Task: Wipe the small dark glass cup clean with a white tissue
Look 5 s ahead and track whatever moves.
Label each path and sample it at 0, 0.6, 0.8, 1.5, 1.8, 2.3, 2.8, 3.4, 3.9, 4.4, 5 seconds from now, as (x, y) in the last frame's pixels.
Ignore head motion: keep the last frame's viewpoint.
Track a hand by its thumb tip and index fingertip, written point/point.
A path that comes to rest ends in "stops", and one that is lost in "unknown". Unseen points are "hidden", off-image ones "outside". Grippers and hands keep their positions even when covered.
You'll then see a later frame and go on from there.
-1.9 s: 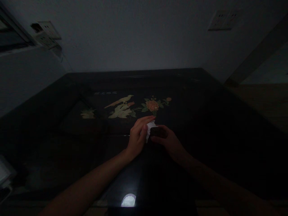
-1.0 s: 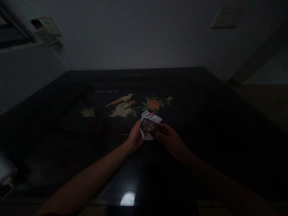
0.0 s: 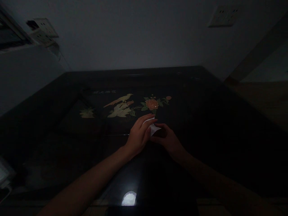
small dark glass cup: (157, 131) (150, 130) (148, 129) (154, 132) (160, 132) (156, 132) (148, 129) (150, 130) (158, 132) (153, 131) (148, 128)
white tissue: (153, 128) (143, 125) (146, 121) (147, 126) (155, 130) (149, 130) (146, 122) (144, 127) (154, 129) (145, 128) (146, 121)
left hand: (151, 127)/(158, 121) (143, 117)/(152, 119) (142, 116)/(151, 115) (143, 120)/(152, 117) (153, 130)/(160, 123) (145, 123)/(155, 122) (145, 116)/(153, 117) (141, 118)/(151, 118) (151, 128)/(160, 124) (143, 119)/(154, 120) (146, 116)/(154, 117)

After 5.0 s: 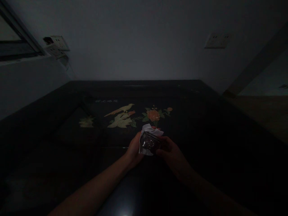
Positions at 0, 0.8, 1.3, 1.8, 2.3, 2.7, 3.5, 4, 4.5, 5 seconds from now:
small dark glass cup: (150, 142) (157, 145) (158, 146) (150, 142) (150, 142) (152, 144) (158, 145) (152, 143) (150, 142) (159, 146)
white tissue: (148, 134) (152, 141) (151, 141) (146, 133) (147, 133) (145, 139) (151, 144) (145, 135) (146, 133) (155, 143)
left hand: (148, 129)/(156, 130) (149, 137)/(158, 133) (148, 136)/(156, 131) (146, 129)/(154, 129) (146, 129)/(155, 129) (144, 131)/(152, 131) (149, 137)/(158, 137) (145, 131)/(154, 131) (145, 130)/(153, 131) (151, 141)/(160, 137)

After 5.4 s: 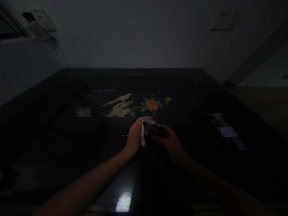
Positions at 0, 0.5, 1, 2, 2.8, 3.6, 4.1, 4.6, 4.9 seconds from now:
small dark glass cup: (152, 130) (149, 128) (151, 123) (157, 125) (155, 130) (151, 130) (148, 128) (149, 130) (155, 132)
white tissue: (144, 129) (144, 124) (148, 133) (148, 126) (149, 125) (144, 127) (143, 121) (143, 124) (150, 128)
left hand: (141, 119)/(151, 120) (144, 118)/(152, 115) (147, 118)/(155, 121) (147, 120)/(150, 113) (146, 124)/(153, 116) (144, 118)/(153, 118) (145, 117)/(154, 117) (144, 117)/(150, 118) (146, 125)/(155, 122)
right hand: (150, 138)/(154, 127) (154, 134)/(154, 123) (161, 125)/(160, 119) (155, 132)/(157, 119) (151, 137)/(153, 127) (153, 135)/(153, 127) (154, 133)/(151, 127) (151, 136)/(152, 127) (151, 138)/(153, 128)

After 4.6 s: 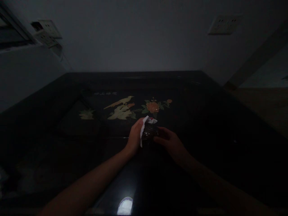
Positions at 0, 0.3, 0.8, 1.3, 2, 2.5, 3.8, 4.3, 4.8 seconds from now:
small dark glass cup: (150, 132) (156, 134) (150, 132) (149, 131) (154, 133) (156, 135) (151, 132) (158, 135) (151, 133)
white tissue: (144, 126) (151, 130) (144, 127) (145, 122) (148, 129) (151, 132) (145, 127) (154, 131) (144, 127)
left hand: (145, 119)/(151, 120) (147, 127)/(156, 124) (144, 120)/(152, 121) (146, 120)/(155, 120) (147, 125)/(153, 122) (151, 129)/(156, 125) (144, 121)/(152, 120) (150, 130)/(158, 124) (146, 119)/(153, 118)

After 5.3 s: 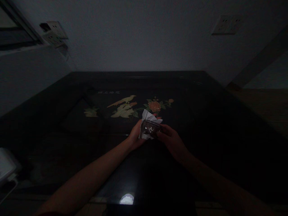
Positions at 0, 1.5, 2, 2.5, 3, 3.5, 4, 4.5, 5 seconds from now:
small dark glass cup: (151, 128) (154, 130) (151, 128) (152, 129) (160, 132) (152, 130) (151, 128) (159, 132) (151, 129)
white tissue: (148, 120) (148, 125) (148, 120) (146, 123) (156, 128) (147, 123) (148, 120) (155, 127) (147, 121)
left hand: (147, 117)/(157, 116) (146, 118)/(154, 117) (147, 118)/(157, 116) (146, 118)/(154, 118) (152, 127)/(160, 122) (147, 117)/(154, 118) (146, 118)/(155, 118) (154, 126)/(160, 123) (146, 118)/(155, 120)

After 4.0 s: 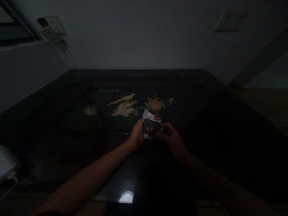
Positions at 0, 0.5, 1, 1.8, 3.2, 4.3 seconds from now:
small dark glass cup: (152, 127) (160, 130) (152, 128) (154, 123) (157, 123) (157, 129)
white tissue: (148, 119) (155, 126) (147, 120) (150, 129) (148, 126) (150, 125)
left hand: (147, 116)/(156, 117) (154, 124)/(160, 121) (147, 116)/(156, 118) (148, 117)/(156, 116) (144, 116)/(151, 114) (148, 121)/(155, 115)
right hand: (154, 134)/(159, 127) (154, 134)/(159, 128) (156, 131)/(158, 127) (164, 123)/(166, 120) (163, 125)/(157, 123) (155, 134)/(156, 124)

